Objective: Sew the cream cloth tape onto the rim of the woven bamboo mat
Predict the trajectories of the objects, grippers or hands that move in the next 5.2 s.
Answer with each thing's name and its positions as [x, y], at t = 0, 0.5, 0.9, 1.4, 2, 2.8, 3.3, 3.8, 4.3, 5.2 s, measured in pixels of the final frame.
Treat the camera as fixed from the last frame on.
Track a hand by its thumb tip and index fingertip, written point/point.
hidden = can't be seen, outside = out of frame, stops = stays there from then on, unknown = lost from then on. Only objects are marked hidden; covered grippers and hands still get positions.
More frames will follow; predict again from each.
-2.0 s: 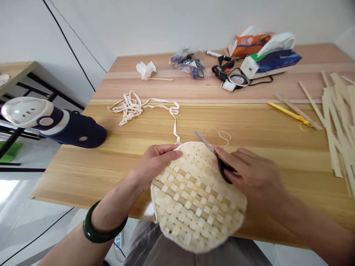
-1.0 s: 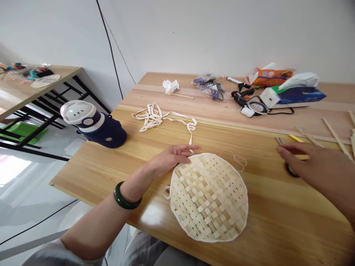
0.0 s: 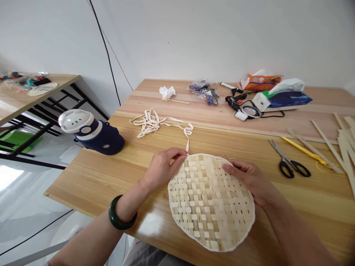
round woven bamboo mat: [211, 202] [198, 197] [192, 198] [197, 204] [199, 207] [198, 215] [198, 214] [198, 213] [199, 219] [200, 220]
left hand: [186, 157]/[187, 159] [177, 154]/[179, 155] [175, 153]/[177, 153] [191, 163]/[190, 162] [195, 171]/[195, 174] [201, 175]/[198, 183] [201, 175]/[202, 177] [198, 174]/[197, 179] [202, 178]/[201, 184] [197, 176]/[197, 183]
right hand: [221, 165]/[219, 168] [214, 167]/[210, 169] [208, 168]/[205, 170] [212, 165]/[208, 162] [209, 167]/[206, 162] [206, 169]/[202, 174] [207, 171]/[205, 171] [213, 175]/[211, 177] [205, 172]/[201, 176] [199, 170]/[199, 175]

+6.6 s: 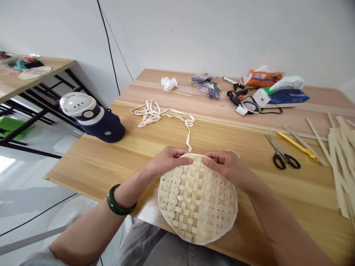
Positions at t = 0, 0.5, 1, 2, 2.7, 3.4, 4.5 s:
round woven bamboo mat: [197, 199] [189, 202] [190, 207] [193, 200] [193, 205] stops
black-handled scissors: [280, 154] [285, 151] [285, 160] [172, 186] [211, 154] [215, 153] [213, 168]
left hand: [197, 161]/[196, 162] [195, 163]/[194, 161] [187, 167]/[192, 161] [170, 162]/[186, 176] [188, 163]/[189, 163] [190, 163]/[188, 166] [189, 161]/[189, 166]
right hand: [203, 160]/[200, 166] [277, 154]/[271, 151] [282, 164]/[286, 164] [181, 182]/[171, 194] [205, 162]/[203, 151] [210, 160]/[202, 151] [219, 171]/[213, 166]

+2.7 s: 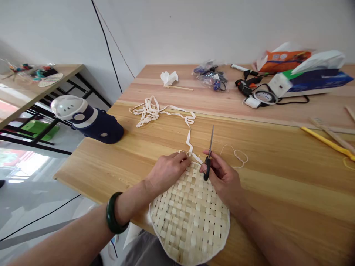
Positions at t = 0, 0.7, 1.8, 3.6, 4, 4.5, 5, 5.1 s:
round woven bamboo mat: [190, 214] [189, 212] [191, 214] [194, 204] [193, 206] [200, 222] [204, 226] [205, 227]
black-handled scissors: [209, 157] [212, 157] [213, 172] [316, 183] [310, 173] stops
left hand: [185, 166]/[187, 165] [187, 166]/[186, 169] [186, 164]/[187, 169] [95, 239]/[100, 241] [151, 196]/[150, 191] [164, 193]/[163, 185] [173, 204]/[166, 192] [174, 206]/[167, 194]
right hand: [203, 166]/[202, 153] [208, 165]/[201, 153] [221, 175]/[214, 169] [268, 159]/[269, 161] [180, 167]/[178, 165] [195, 174]/[192, 170] [198, 177]/[194, 174] [194, 179]/[188, 173]

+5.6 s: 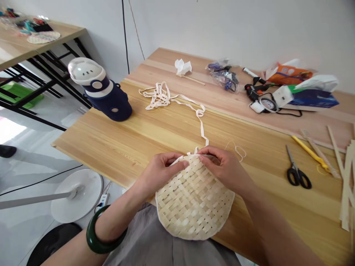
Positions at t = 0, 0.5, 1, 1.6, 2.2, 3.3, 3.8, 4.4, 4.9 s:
round woven bamboo mat: [195, 197] [192, 203] [194, 206] [197, 207] [196, 206] [194, 203] [195, 205] [194, 203] [193, 200]
left hand: [192, 162]/[190, 162] [193, 165]/[191, 170] [191, 166]/[190, 173] [196, 166]/[196, 173] [193, 166]/[196, 166] [195, 167]/[197, 165] [198, 166]/[200, 170] [197, 163]/[199, 164] [197, 161]/[200, 157]
right hand: [199, 157]/[197, 158] [195, 163]/[191, 161] [196, 163]/[190, 165] [196, 160]/[193, 163] [199, 165]/[190, 166] [210, 163]/[206, 165] [206, 159]/[202, 160] [216, 158]/[213, 156] [208, 165]/[205, 164]

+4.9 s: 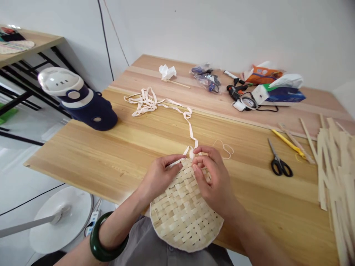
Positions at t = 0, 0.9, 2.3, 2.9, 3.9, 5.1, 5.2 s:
round woven bamboo mat: [186, 205] [196, 206] [198, 209] [196, 207] [196, 208] [193, 210] [193, 209]
black-handled scissors: [277, 160] [277, 160] [277, 160] [205, 216] [213, 191] [224, 208] [226, 208]
left hand: [185, 165]/[188, 160] [192, 157]/[193, 161] [194, 156]/[192, 161] [192, 156]/[191, 161] [192, 156]/[190, 160] [189, 154]/[188, 158] [190, 154]/[189, 158]
right hand: [195, 167]/[191, 167] [219, 154]/[215, 156] [245, 177]/[241, 172] [216, 224]/[209, 208] [227, 192]/[225, 185] [233, 224]/[227, 209] [237, 225]/[229, 207]

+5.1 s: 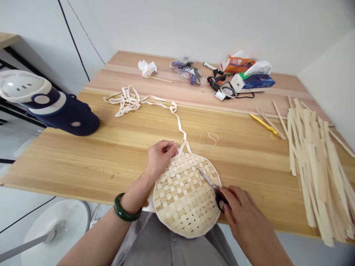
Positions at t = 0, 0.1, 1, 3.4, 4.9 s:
round woven bamboo mat: [187, 195] [186, 194] [189, 191] [188, 192] [174, 172]
black-handled scissors: [215, 189] [217, 189] [193, 159] hidden [276, 117]
left hand: [178, 145]/[178, 149] [179, 145]/[178, 149] [178, 143]/[178, 144] [160, 171]/[158, 165] [165, 140]/[165, 143]
right hand: [224, 200]/[218, 189] [228, 201]/[219, 187] [197, 161]/[192, 154] unknown

